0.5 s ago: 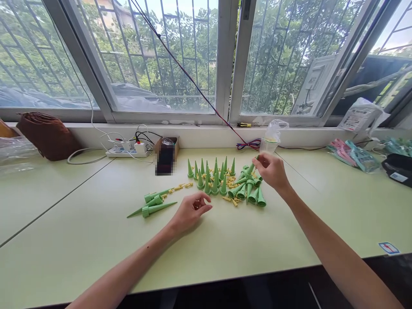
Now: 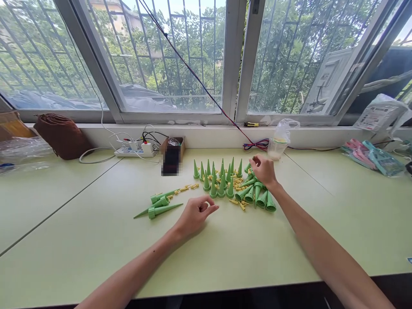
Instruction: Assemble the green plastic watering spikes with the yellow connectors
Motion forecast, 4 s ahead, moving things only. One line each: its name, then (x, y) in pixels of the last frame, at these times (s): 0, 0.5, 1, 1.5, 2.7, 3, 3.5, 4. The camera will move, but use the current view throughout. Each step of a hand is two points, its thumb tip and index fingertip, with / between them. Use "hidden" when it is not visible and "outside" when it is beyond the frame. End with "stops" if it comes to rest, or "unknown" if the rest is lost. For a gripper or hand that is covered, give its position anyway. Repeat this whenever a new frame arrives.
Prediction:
bunch of loose yellow connectors: (185, 189) (185, 189) (185, 189) (185, 189) (185, 189) (185, 189) (185, 190) (194, 189)
left hand: (217, 205)/(211, 212) (217, 204)/(209, 218) (218, 207)/(204, 217) (218, 209)/(204, 218) (210, 201)/(204, 206) (183, 184)/(181, 187) (177, 187)/(180, 184) (191, 191)/(197, 184)
right hand: (250, 158)/(252, 163) (247, 160)/(249, 166) (246, 161)/(250, 167) (245, 163)/(248, 168) (214, 211)/(226, 221) (210, 215)/(229, 223) stops

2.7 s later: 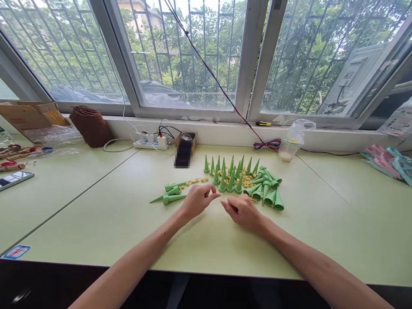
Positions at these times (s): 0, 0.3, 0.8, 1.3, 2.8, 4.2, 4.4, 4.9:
green plastic watering spike: (168, 194) (168, 194) (168, 194) (168, 194) (168, 194) (168, 194) (168, 194) (179, 200)
green plastic watering spike: (173, 186) hidden hidden hidden (206, 191) stops
green plastic watering spike: (174, 198) (174, 198) (174, 198) (182, 200) (190, 209) stops
small yellow connector: hidden hidden hidden hidden hidden (180, 188) (205, 183) (220, 198)
bunch of loose yellow connectors: (195, 181) (195, 181) (196, 181) (205, 181) (207, 191) (208, 198) stops
left hand: (220, 194)/(214, 198) (195, 176)/(193, 179) (189, 179)/(191, 176) (202, 184)/(207, 178) (205, 175)/(206, 179) (182, 189)/(182, 193) (204, 185)/(204, 188) (223, 197)/(220, 201)
right hand: (223, 203)/(233, 213) (219, 207)/(236, 216) (219, 206)/(236, 213) (219, 204)/(236, 213) (220, 205)/(236, 212) (219, 205)/(233, 215) (220, 202)/(226, 209) (221, 201)/(220, 204)

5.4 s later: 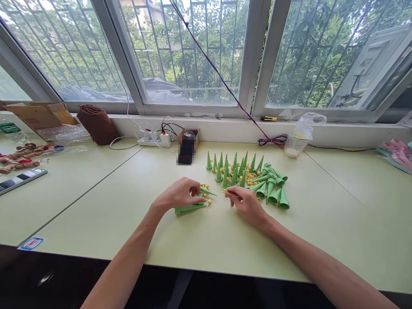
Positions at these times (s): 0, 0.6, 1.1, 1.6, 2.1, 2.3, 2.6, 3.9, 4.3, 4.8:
green plastic watering spike: (192, 203) (196, 188) (205, 187) (214, 192) (221, 197) (221, 197) (221, 197) (221, 201) stops
left hand: (206, 199)/(197, 200) (204, 189)/(194, 189) (205, 174)/(206, 182) (215, 177)/(221, 180) (220, 181)/(227, 184) (221, 182)/(227, 185) (222, 183)/(225, 184) (225, 188)/(221, 194) (226, 188)/(221, 195) (227, 191)/(223, 196)
right hand: (228, 193)/(225, 197) (227, 195)/(223, 196) (227, 194)/(224, 196) (228, 192)/(226, 193) (231, 190)/(228, 192) (230, 190)/(228, 192) (230, 190)/(228, 194) (230, 189)/(235, 203) (230, 188)/(234, 202) (230, 190)/(229, 194)

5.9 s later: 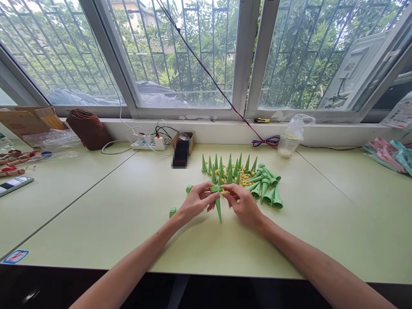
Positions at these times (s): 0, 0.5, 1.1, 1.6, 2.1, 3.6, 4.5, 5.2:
right hand: (224, 193)/(221, 190) (225, 192)/(223, 196) (226, 192)/(229, 204) (225, 191)/(225, 198) (223, 194)/(222, 194) (226, 192)/(226, 200) (226, 191)/(232, 203) (226, 192)/(233, 203)

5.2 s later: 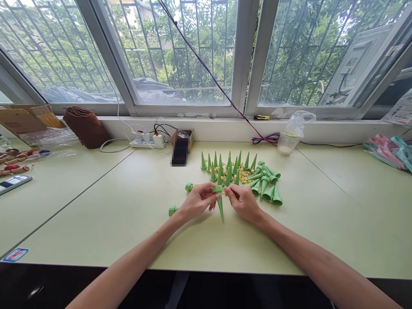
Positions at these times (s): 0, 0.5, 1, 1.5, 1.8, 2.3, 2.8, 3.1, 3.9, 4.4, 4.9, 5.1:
right hand: (225, 189)/(232, 201) (225, 189)/(232, 201) (225, 189)/(232, 201) (225, 189)/(232, 201) (225, 190)/(232, 201) (225, 190)/(233, 201) (225, 190)/(234, 201) (225, 190)/(234, 201) (226, 190)/(235, 201) (225, 190)/(234, 201) (225, 189)/(227, 198) (225, 189)/(223, 189)

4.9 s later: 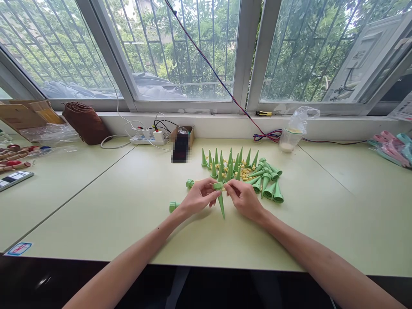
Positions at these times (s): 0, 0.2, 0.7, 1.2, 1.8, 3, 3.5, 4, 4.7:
right hand: (226, 186)/(228, 195) (225, 186)/(224, 186) (222, 191)/(220, 185) (222, 193)/(222, 191) (222, 194)/(221, 191) (223, 192)/(227, 201) (224, 190)/(226, 201) (225, 189)/(226, 201) (224, 188)/(223, 190)

